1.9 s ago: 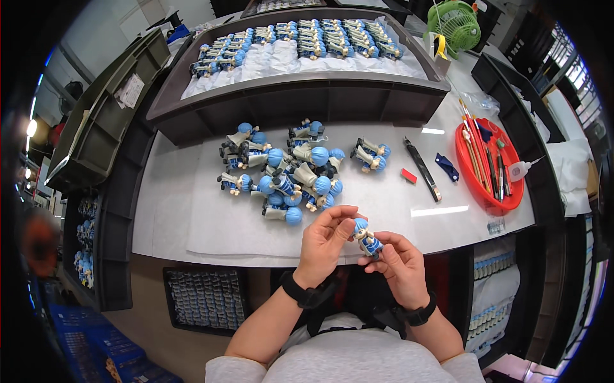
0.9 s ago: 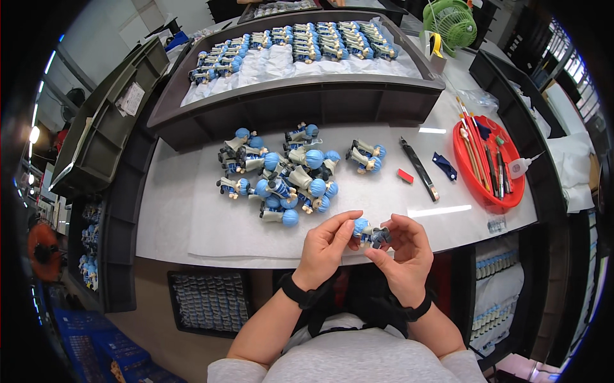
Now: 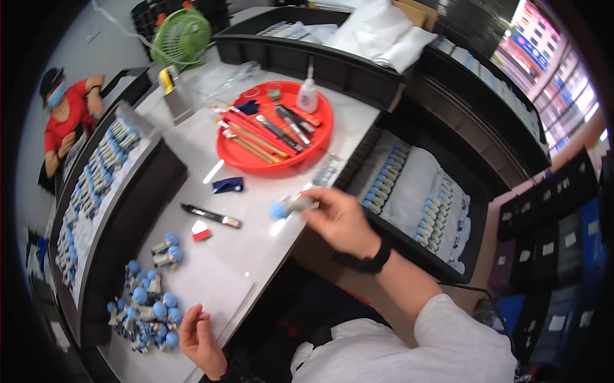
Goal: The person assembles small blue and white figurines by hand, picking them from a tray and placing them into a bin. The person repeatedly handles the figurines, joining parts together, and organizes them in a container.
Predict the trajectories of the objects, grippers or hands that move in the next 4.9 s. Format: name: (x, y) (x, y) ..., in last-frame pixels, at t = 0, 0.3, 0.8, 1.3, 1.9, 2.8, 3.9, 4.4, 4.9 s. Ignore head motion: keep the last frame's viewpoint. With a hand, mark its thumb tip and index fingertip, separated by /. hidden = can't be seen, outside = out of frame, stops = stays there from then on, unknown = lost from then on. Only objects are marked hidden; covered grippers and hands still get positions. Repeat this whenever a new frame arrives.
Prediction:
blue and white figurine: (293, 206) (438, 173) (437, 198) hidden hidden hidden hidden hidden hidden
blue and white figurine: (168, 257) (168, 257) (168, 257) (168, 257) (189, 280) (225, 313) (251, 295) (447, 176) (438, 191)
left hand: (203, 321)/(195, 308) (195, 321)/(191, 311) (193, 321)/(187, 311) (183, 307)/(178, 295) (184, 259)/(176, 251) (211, 328)/(202, 308) (235, 326)/(216, 307) (210, 314)/(202, 306) (209, 317)/(201, 308)
right hand: (303, 214)/(300, 195) (439, 179)/(442, 174) (436, 200)/(437, 197) (438, 166)/(439, 161) (291, 240)/(282, 227) (241, 327)/(224, 291) (259, 294)/(249, 282) (449, 182)/(452, 178) (437, 193)/(438, 190)

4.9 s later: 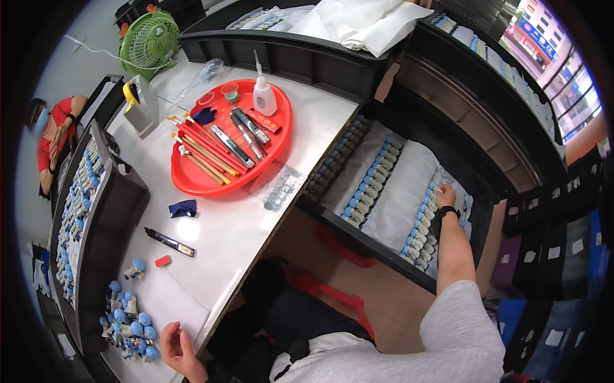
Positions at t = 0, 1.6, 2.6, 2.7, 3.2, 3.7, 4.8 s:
blue and white figurine: (134, 269) (164, 314) (177, 318) (179, 319) (176, 318) (175, 320) (433, 169)
left hand: (181, 333)/(174, 324) (159, 328)/(153, 307) (164, 324)/(162, 309) (167, 325)/(163, 308) (167, 324)/(162, 305) (166, 324)/(162, 306) (159, 336)/(149, 321)
right hand: (438, 191)/(439, 187) (164, 320)/(158, 306) (192, 328)/(169, 305) (195, 328)/(172, 305) (194, 338)/(169, 301) (193, 341)/(169, 303) (432, 174)/(436, 167)

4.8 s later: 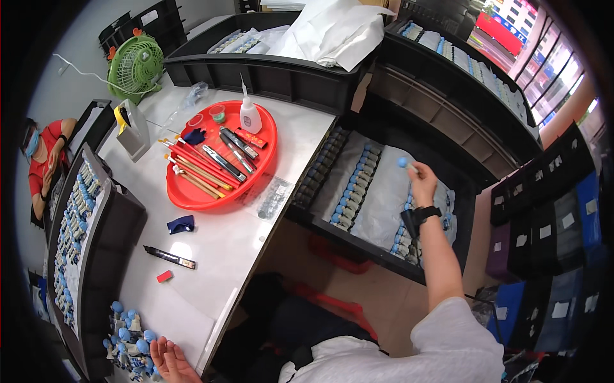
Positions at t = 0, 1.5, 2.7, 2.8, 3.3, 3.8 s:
blue and white figurine: hidden (125, 330) (181, 333) stops
left hand: (166, 355)/(154, 341) (133, 330)/(121, 322) (169, 335)/(171, 320) (169, 335)/(171, 320) (168, 334)/(170, 322) (170, 338)/(168, 324)
right hand: (408, 170)/(412, 163) (311, 210)/(305, 199) (201, 347)/(174, 324) stops

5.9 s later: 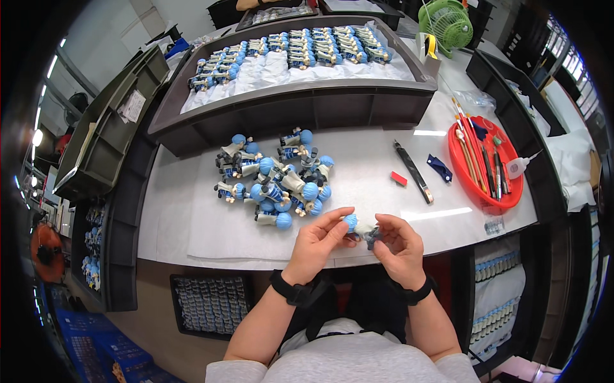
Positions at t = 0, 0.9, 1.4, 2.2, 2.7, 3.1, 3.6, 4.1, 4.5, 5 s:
blue and white figurine: (361, 229) (501, 245) (510, 312) hidden hidden hidden hidden hidden hidden hidden
left hand: (345, 225)/(352, 209) (331, 234)/(329, 222) (342, 242)/(339, 229) (346, 240)/(341, 227) (349, 242)/(344, 229) (352, 244)/(346, 229) (355, 243)/(349, 230) (351, 243)/(347, 229) (344, 243)/(341, 229) (343, 242)/(342, 230)
right hand: (372, 241)/(377, 215) (505, 256)/(509, 250) (510, 313)/(513, 315) (501, 317)/(501, 313) (465, 339)/(463, 331) (470, 335)/(468, 329) (484, 324)/(486, 319) (492, 316)/(494, 313) (498, 297)/(502, 292) (486, 287)/(480, 298)

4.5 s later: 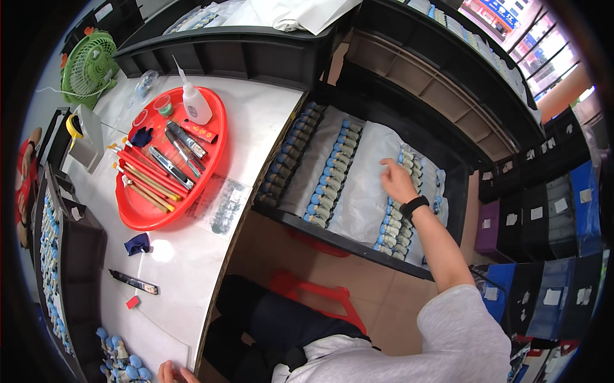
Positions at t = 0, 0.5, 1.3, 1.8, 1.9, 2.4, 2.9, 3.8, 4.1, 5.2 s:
white padding sheet: (364, 184) (370, 181) (411, 194) (409, 199) (409, 200) (409, 200) (408, 202) (401, 200) (401, 200) (404, 204)
right hand: (381, 177)/(379, 167) (346, 204)/(357, 213) (419, 247)/(419, 238) (407, 258)/(409, 249) (406, 258)/(407, 250) (412, 185)/(414, 186) (418, 173)/(418, 181) (422, 145)/(413, 151) (424, 143)/(417, 149) (410, 206)/(404, 219)

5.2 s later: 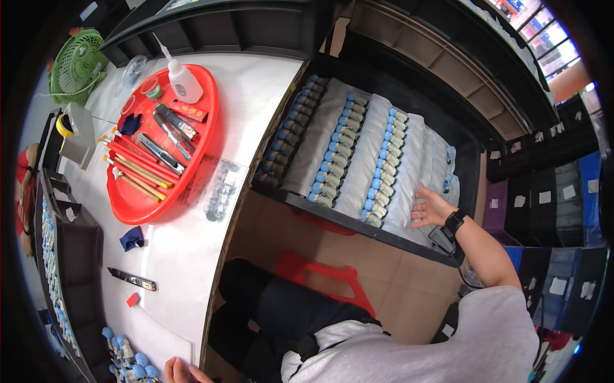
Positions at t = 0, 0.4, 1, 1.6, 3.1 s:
white padding sheet: (414, 182) (415, 181) (415, 178) (417, 176) (414, 201)
right hand: (420, 183)/(414, 197) (413, 199)/(411, 214) (402, 196)/(406, 214) (406, 201)/(406, 216) (307, 8)/outside

